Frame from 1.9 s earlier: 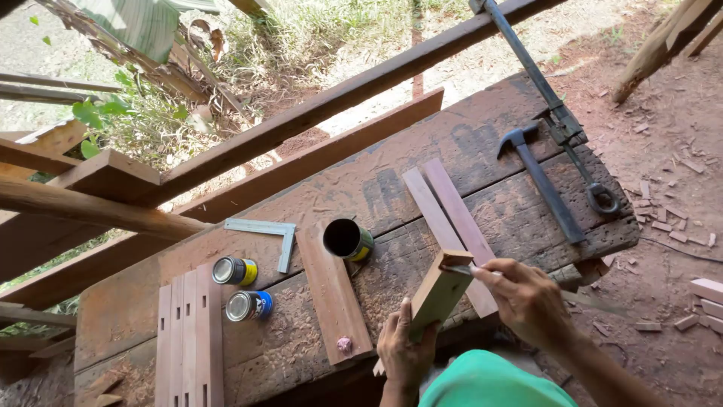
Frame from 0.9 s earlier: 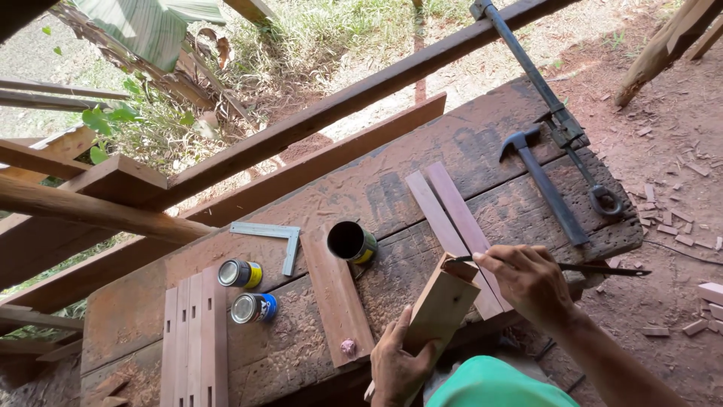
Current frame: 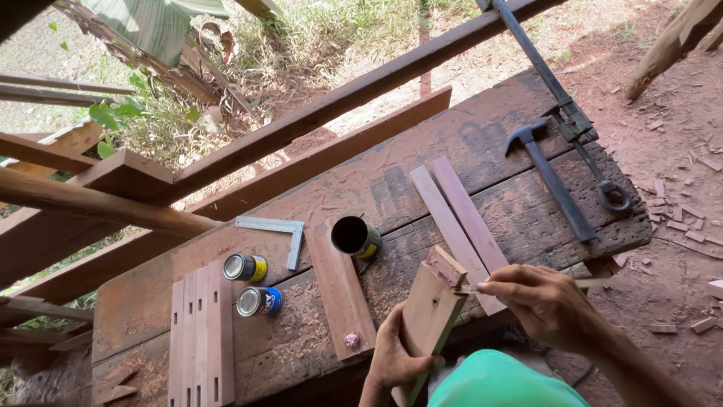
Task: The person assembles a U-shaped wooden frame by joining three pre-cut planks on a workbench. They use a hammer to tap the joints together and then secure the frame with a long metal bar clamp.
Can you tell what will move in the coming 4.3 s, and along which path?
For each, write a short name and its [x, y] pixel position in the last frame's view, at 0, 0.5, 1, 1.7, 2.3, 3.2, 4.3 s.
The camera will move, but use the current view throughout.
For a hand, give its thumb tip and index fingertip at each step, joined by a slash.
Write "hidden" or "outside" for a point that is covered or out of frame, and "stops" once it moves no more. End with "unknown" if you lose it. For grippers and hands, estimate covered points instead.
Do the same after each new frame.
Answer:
wide wooden plank with tenons: [429, 318] [398, 287] [418, 315] [415, 320] [422, 323] [287, 334] outside
thin metal blade: [537, 287] [533, 286] [494, 273] [517, 281] [504, 277] [552, 275] [354, 319]
left hand: [439, 361]/[421, 302] [417, 318]/[382, 280] [420, 348]/[415, 297] [412, 341]/[428, 306] [417, 347]/[430, 304] [299, 326]/[288, 330] outside
right hand: [500, 299]/[482, 292] [515, 298]/[494, 284] [460, 275]/[451, 259] [481, 283]/[480, 276] [479, 280]/[474, 264] [546, 279]/[548, 254] [365, 327]/[358, 313]

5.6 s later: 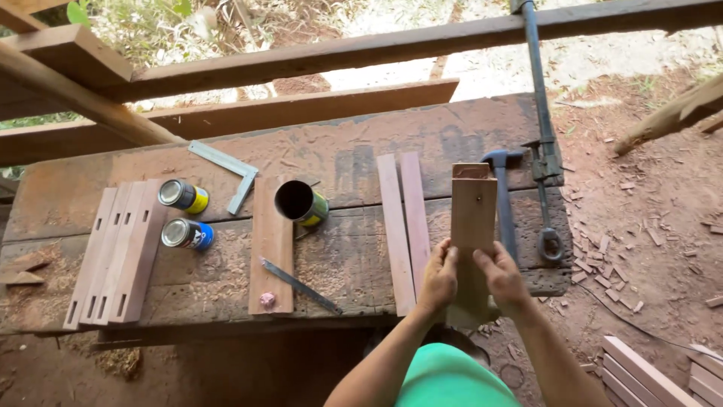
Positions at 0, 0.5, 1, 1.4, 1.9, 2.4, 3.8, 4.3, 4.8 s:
wide wooden plank with tenons: [472, 243] [461, 264] [510, 258] [477, 269] [475, 291] [467, 294] [462, 285] [451, 278] [444, 272]
pale narrow wooden plank: [395, 232] [395, 232] [395, 232] [383, 203] [382, 203] [384, 203] [392, 209] [378, 210] [372, 214]
left hand: [457, 249]/[455, 237] [459, 244]/[457, 234] [419, 309]/[393, 260] [374, 295]/[349, 253] [380, 272]/[367, 259] [381, 262]/[378, 264] [386, 266]/[387, 270] [366, 267]/[366, 268] [412, 292]/[415, 247]
right hand: [473, 250]/[466, 240] [472, 288]/[478, 234] [478, 285]/[511, 261] [474, 305]/[495, 267] [469, 313]/[462, 265] [461, 313]/[451, 269] [457, 302]/[438, 262] [446, 299]/[426, 258] [430, 296]/[418, 263]

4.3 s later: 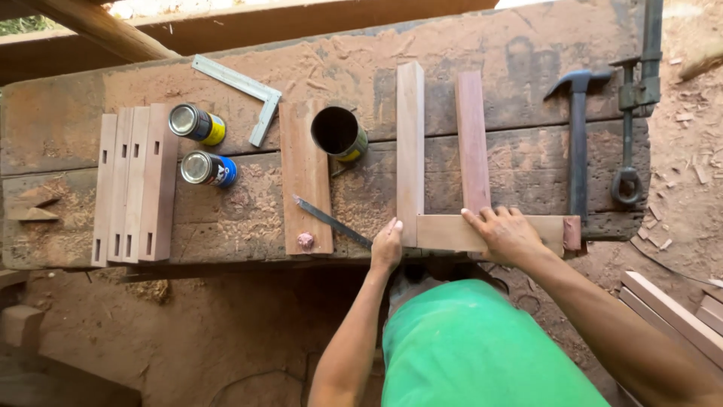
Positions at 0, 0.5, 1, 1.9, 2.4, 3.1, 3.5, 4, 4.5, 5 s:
wide wooden plank with tenons: [495, 233] [487, 227] [486, 219] [465, 242] [466, 243] [465, 238] [467, 231] stops
reddish narrow wooden plank: [473, 156] [473, 156] [469, 167] [525, 178] [524, 179] [555, 169] [553, 153] [554, 148] stops
left hand: [401, 220]/[396, 218] [449, 246]/[456, 198] [454, 248]/[459, 202] [440, 255]/[457, 224] [437, 251]/[460, 223] [437, 247]/[460, 221] [454, 247]/[460, 216] [459, 248]/[460, 214] [462, 248]/[462, 216] [460, 242]/[466, 216]
right hand: [487, 254]/[468, 211] [471, 252]/[462, 217] [458, 256]/[487, 241] [550, 270]/[573, 247] [566, 253]/[574, 244] [568, 250]/[572, 240] [564, 239]/[570, 226] [568, 237]/[576, 221] [563, 236]/[571, 220] [571, 233]/[577, 218]

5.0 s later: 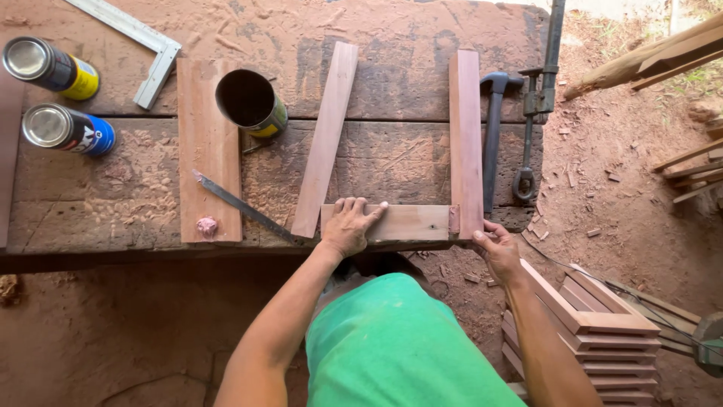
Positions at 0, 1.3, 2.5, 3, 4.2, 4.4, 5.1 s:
pale narrow wooden plank: [325, 139] [325, 139] [332, 131] [324, 137] [309, 133] stops
reddish narrow wooden plank: [467, 144] [474, 129] [473, 124] [461, 143] [463, 147] stops
left hand: [375, 234]/[382, 207] [376, 234]/[390, 204] [322, 201]/[285, 190] [309, 206]/[288, 206] [344, 217]/[304, 206] [346, 226]/[304, 210] [333, 237]/[302, 216]
right hand: [475, 230]/[481, 215] [480, 186]/[477, 191] [472, 189]/[483, 174] [486, 212]/[486, 202] [454, 238]/[463, 216] [473, 223]/[473, 212] [471, 187]/[483, 182]

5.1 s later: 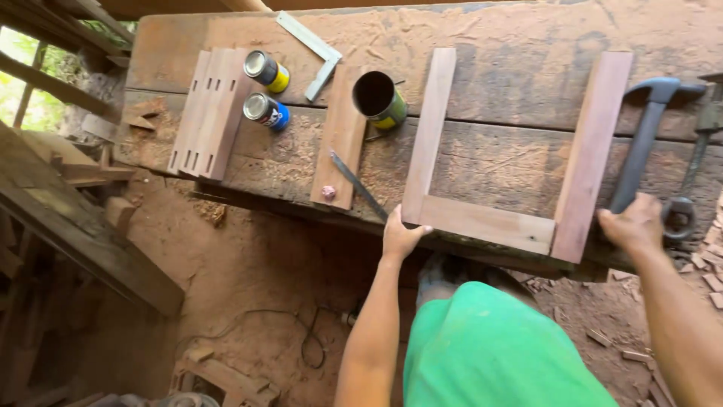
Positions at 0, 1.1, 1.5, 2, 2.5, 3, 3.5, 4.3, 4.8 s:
claw hammer: [638, 153] [608, 341] [641, 340] [617, 323] [619, 317] [623, 312] [626, 310] [649, 274] [601, 315]
left hand: [428, 230]/[407, 207] [435, 224]/[407, 214] [438, 224]/[405, 210] [445, 220]/[418, 201] [446, 223]/[418, 209] [445, 220]/[415, 203] [442, 221]/[418, 205] stops
right hand: [604, 214]/[625, 212] [600, 301]/[594, 316] [649, 303]/[638, 307] [611, 280]/[607, 291] [610, 278]/[606, 285] [620, 275]/[614, 282] [619, 271]/[615, 278] [653, 233]/[646, 240] [605, 275]/[599, 282]

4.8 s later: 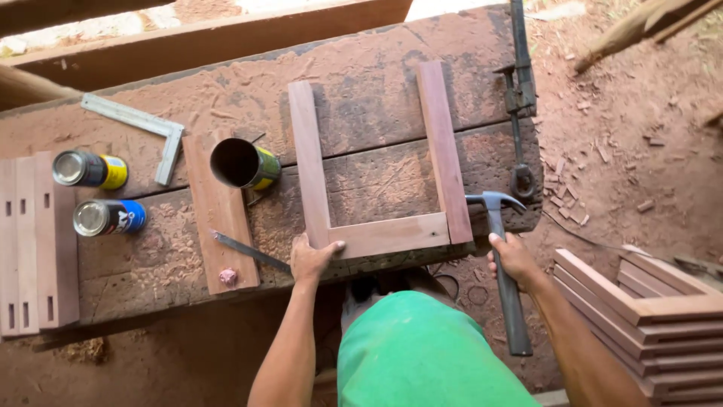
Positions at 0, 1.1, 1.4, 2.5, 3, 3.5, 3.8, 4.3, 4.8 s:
claw hammer: [505, 268] [519, 284] [485, 202] [366, 134] stops
long metal bar clamp: [523, 68] [523, 68] [523, 68] [523, 68] [523, 68] [519, 6] outside [559, 16] [368, 222]
left hand: [346, 245]/[315, 236] [346, 245]/[315, 238] [347, 245]/[313, 235] [272, 299]/[264, 290] [371, 263]/[362, 251] [436, 342]/[419, 349] [490, 368]/[476, 377] [419, 272]/[393, 269] [384, 215]/[383, 216]
right hand: [493, 234]/[492, 241] [502, 248]/[503, 258] [465, 206]/[471, 199] [401, 192]/[401, 175] [552, 101]/[566, 99] [504, 17]/[512, 28] outside [560, 28]/[556, 40] [449, 220]/[455, 213]

